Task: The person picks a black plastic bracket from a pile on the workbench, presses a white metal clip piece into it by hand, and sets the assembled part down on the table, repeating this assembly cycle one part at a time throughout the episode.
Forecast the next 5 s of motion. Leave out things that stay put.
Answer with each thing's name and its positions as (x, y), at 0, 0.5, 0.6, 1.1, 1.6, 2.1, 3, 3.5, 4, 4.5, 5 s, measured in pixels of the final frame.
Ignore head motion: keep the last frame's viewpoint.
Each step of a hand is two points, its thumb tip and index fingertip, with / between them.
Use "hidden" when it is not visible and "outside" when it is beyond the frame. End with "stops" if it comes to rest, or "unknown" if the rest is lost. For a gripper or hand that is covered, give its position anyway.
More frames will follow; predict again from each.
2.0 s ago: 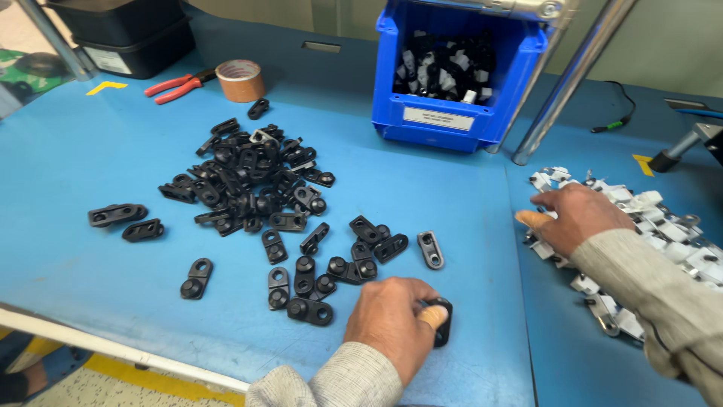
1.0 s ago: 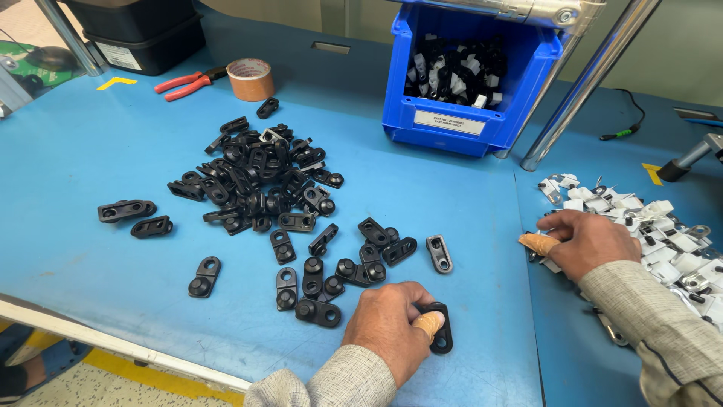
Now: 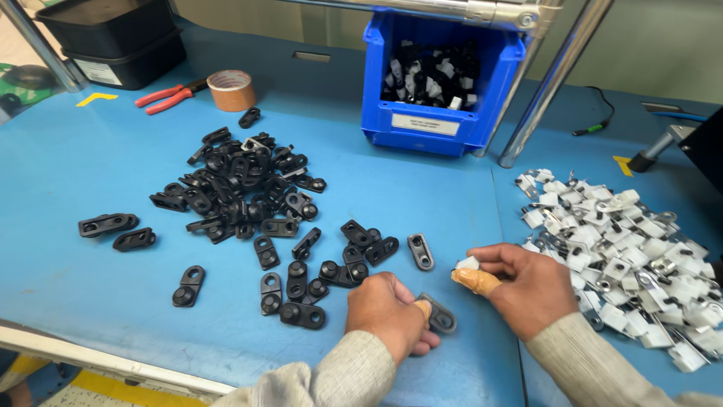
white metal clip: (468, 266) (448, 289) (446, 290) (439, 303) (436, 298) (435, 288) (430, 286) (436, 293) (424, 297) (429, 305) (427, 300)
left hand: (424, 304)/(410, 306) (425, 301)/(420, 298) (425, 305)/(422, 306) (412, 291)/(420, 295) (415, 288)/(415, 291) (427, 313)/(413, 312) (430, 306)/(417, 284) (431, 309)/(427, 287) (428, 316)/(416, 279) (434, 324)/(428, 294) (434, 317)/(426, 285)
right hand: (460, 277)/(470, 257) (451, 306)/(455, 269) (453, 308)/(454, 271) (449, 318)/(440, 290) (437, 306)/(431, 279) (441, 297)/(432, 271) (429, 294)/(430, 272) (446, 289)/(441, 283) (440, 293)/(438, 303) (452, 300)/(446, 295) (450, 319)/(440, 314)

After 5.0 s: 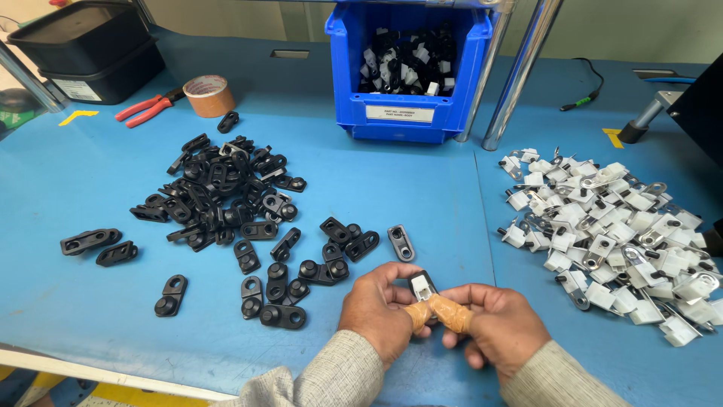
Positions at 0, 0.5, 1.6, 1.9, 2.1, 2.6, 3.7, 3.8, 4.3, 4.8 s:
black plastic bracket: (426, 295) (421, 295) (426, 271) (420, 277) (430, 279) (429, 294) (430, 285) (432, 286) (433, 277) (424, 275)
white metal clip: (423, 291) (416, 289) (428, 268) (420, 272) (430, 273) (437, 293) (435, 285) (436, 285) (435, 276) (425, 271)
left hand: (429, 308)/(420, 276) (417, 312)/(413, 278) (436, 270)/(426, 279) (420, 277)/(421, 285) (430, 280)/(428, 287) (444, 299)/(429, 298) (444, 295)/(426, 296) (441, 295)/(424, 294) (442, 286)/(428, 289) (425, 274)/(421, 285)
right hand: (447, 308)/(438, 304) (436, 306)/(430, 300) (451, 274)/(440, 269) (462, 249)/(444, 270) (443, 259)/(437, 270) (444, 270)/(439, 273) (458, 264)/(446, 271) (466, 265)/(447, 268) (461, 268)/(447, 268) (448, 316)/(432, 291)

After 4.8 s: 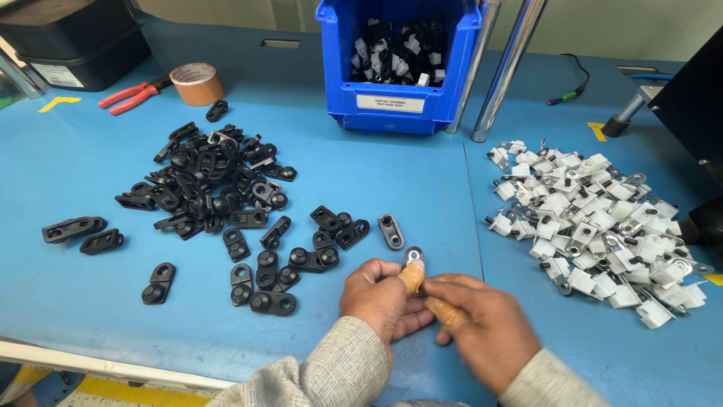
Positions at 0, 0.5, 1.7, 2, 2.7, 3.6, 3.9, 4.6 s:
black plastic bracket: (391, 232) (391, 232) (406, 275) (416, 285) (410, 289) (409, 290) (409, 290) (416, 287)
white metal clip: (500, 224) (500, 224) (500, 224) (508, 227) (522, 232) (449, 268) (444, 271) (454, 256)
left hand: (415, 264)/(410, 276) (431, 289)/(404, 255) (406, 271)/(399, 269) (410, 288)/(401, 282) (410, 288)/(396, 279) (411, 288)/(393, 278) (405, 288)/(393, 283) (411, 283)/(396, 286)
right hand: (437, 306)/(422, 282) (448, 269)/(434, 253) (417, 278)/(402, 259) (495, 223)/(496, 204) (500, 251)/(510, 234) (443, 284)/(454, 255) (440, 286)/(454, 254) (467, 273)/(466, 244)

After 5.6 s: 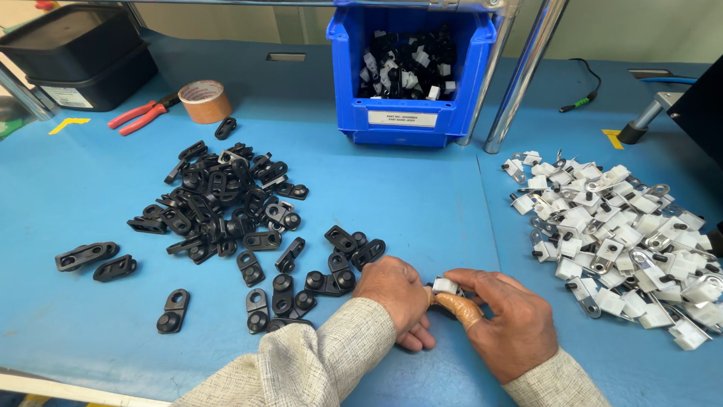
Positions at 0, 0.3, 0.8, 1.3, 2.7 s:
black plastic bracket: hidden hidden (448, 304) (440, 297) (436, 293)
left hand: (429, 291)/(425, 305) (424, 287)/(428, 300) (432, 281)/(426, 295) (444, 293)/(427, 305) (426, 291)/(418, 292)
right hand: (461, 304)/(454, 272) (454, 309)/(446, 281) (445, 292)/(441, 264) (456, 283)/(442, 265) (449, 283)/(439, 258)

